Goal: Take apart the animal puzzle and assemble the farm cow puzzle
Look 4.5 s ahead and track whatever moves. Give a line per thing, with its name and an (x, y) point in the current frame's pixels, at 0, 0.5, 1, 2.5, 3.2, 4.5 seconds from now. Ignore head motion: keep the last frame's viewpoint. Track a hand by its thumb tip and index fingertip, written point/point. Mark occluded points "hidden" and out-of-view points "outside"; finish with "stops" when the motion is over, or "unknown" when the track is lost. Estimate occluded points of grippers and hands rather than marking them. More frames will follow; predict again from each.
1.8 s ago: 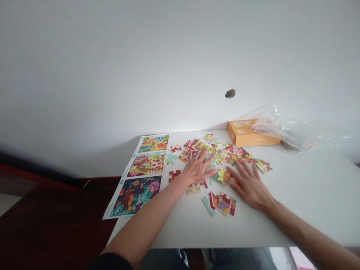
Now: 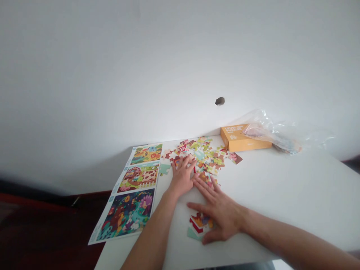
pink and brown puzzle piece: (235, 157) (235, 157) (235, 157) (233, 161) (214, 190) (214, 186)
left hand: (196, 173)/(197, 161) (199, 180)/(198, 164) (187, 176)/(198, 166) (201, 190)/(204, 184) stops
right hand: (204, 232)/(191, 196) (207, 176)/(205, 173) (216, 178)/(210, 174) (232, 164)/(234, 164) (218, 194)/(210, 190) (216, 191)/(209, 181)

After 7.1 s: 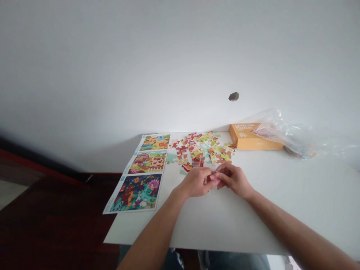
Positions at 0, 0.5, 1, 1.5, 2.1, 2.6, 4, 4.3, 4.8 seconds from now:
pink and brown puzzle piece: (215, 178) (187, 171) (180, 168) hidden hidden hidden (190, 166) stops
left hand: (217, 183)/(209, 183) (180, 176)/(178, 185) (174, 172)/(172, 169) (181, 172)/(180, 168) (184, 171)/(181, 166) (190, 169)/(190, 161) (204, 158)/(209, 153) (208, 164)/(213, 159) (198, 162)/(201, 154)
right hand: (216, 174)/(217, 174) (216, 167)/(219, 173) (216, 165)/(218, 170) (214, 164)/(216, 169) (223, 176)/(222, 177) (229, 178)/(228, 179) (217, 164)/(215, 153) (217, 165)/(216, 152) (215, 168)/(211, 158)

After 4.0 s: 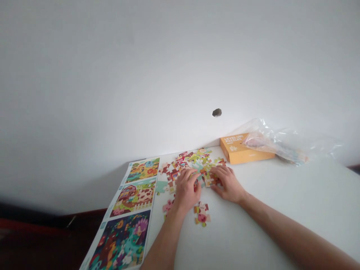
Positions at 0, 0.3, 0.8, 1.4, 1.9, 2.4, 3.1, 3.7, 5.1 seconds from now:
pile of loose puzzle pieces: (193, 168) (194, 169) (194, 168) (194, 171) (194, 171) (195, 170) (195, 171) (195, 172) (198, 174)
left hand: (198, 183)/(202, 176) (203, 189)/(208, 182) (192, 187)/(195, 177) (203, 194)/(202, 184) (199, 192)/(202, 187) (189, 182)/(186, 173) (173, 183)/(174, 176) (175, 181)/(172, 176) (169, 179)/(171, 171)
right hand: (213, 187)/(209, 174) (214, 188)/(210, 172) (212, 193)/(206, 180) (217, 181)/(212, 177) (218, 178)/(212, 175) (214, 183)/(210, 175) (214, 181)/(209, 176) (214, 181)/(210, 176) (207, 226)/(194, 209)

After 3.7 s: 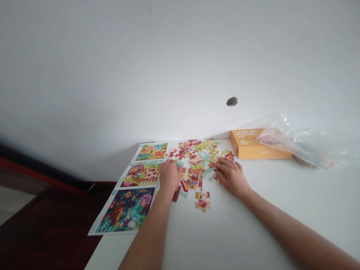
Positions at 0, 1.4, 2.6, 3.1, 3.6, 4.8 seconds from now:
left hand: (180, 166)/(177, 161) (174, 163)/(177, 156) (176, 165)/(175, 157) (188, 180)/(185, 160) (185, 177)/(186, 164) (189, 169)/(189, 163)
right hand: (218, 172)/(215, 166) (206, 211)/(195, 193) (214, 193)/(201, 186) (210, 195)/(200, 186) (208, 199)/(201, 194) (193, 160)/(190, 153)

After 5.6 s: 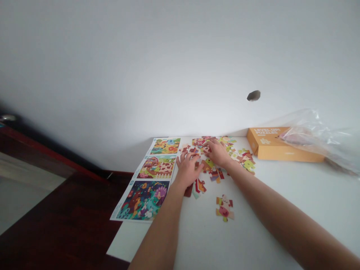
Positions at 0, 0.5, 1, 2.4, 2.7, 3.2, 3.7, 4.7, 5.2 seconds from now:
pink and brown puzzle piece: (188, 191) (188, 191) (188, 191) (188, 191) (187, 183) (194, 179) (195, 171) hidden hidden
large peach cow body puzzle piece: hidden (193, 156) (205, 203) (208, 221) stops
left hand: (202, 165)/(200, 158) (192, 152)/(192, 151) (212, 200)/(214, 201) (184, 158)/(189, 152) (184, 156)/(187, 151) (187, 157)/(186, 155) (187, 158)/(186, 152) (186, 154)/(185, 148) (186, 154)/(182, 146)
right hand: (208, 152)/(205, 146) (202, 150)/(200, 148) (206, 152)/(206, 142) (194, 208)/(190, 179) (183, 196)/(187, 169) (194, 184)/(195, 166) (194, 175)/(196, 159) (196, 148)/(199, 149) (191, 143)/(197, 140)

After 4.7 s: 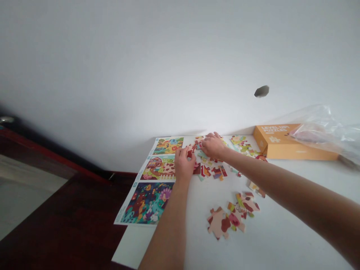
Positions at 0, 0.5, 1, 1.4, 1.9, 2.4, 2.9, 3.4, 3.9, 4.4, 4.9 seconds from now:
peach and brown cow puzzle piece: hidden hidden (196, 135) (210, 185) (210, 202) stops
brown-spotted cow puzzle piece: hidden hidden hidden hidden (221, 171) (233, 186) (226, 198) (225, 196) (225, 199) stops
left hand: (191, 154)/(189, 148) (190, 154)/(186, 145) (189, 154)/(185, 146) (192, 153)/(189, 146) (217, 173)/(221, 162) (220, 173)/(227, 168) (217, 170)/(221, 165) (215, 168)/(219, 163) (214, 167)/(219, 163) (211, 166)/(217, 162) (214, 167)/(219, 165)
right hand: (200, 147)/(203, 148) (195, 142)/(201, 139) (194, 134)/(196, 133) (210, 173)/(214, 173) (235, 186)/(230, 174) (240, 187)/(234, 181) (235, 201)/(230, 198) (237, 198)/(230, 197) (228, 228)/(212, 202) (232, 201)/(224, 188) (231, 190)/(229, 176)

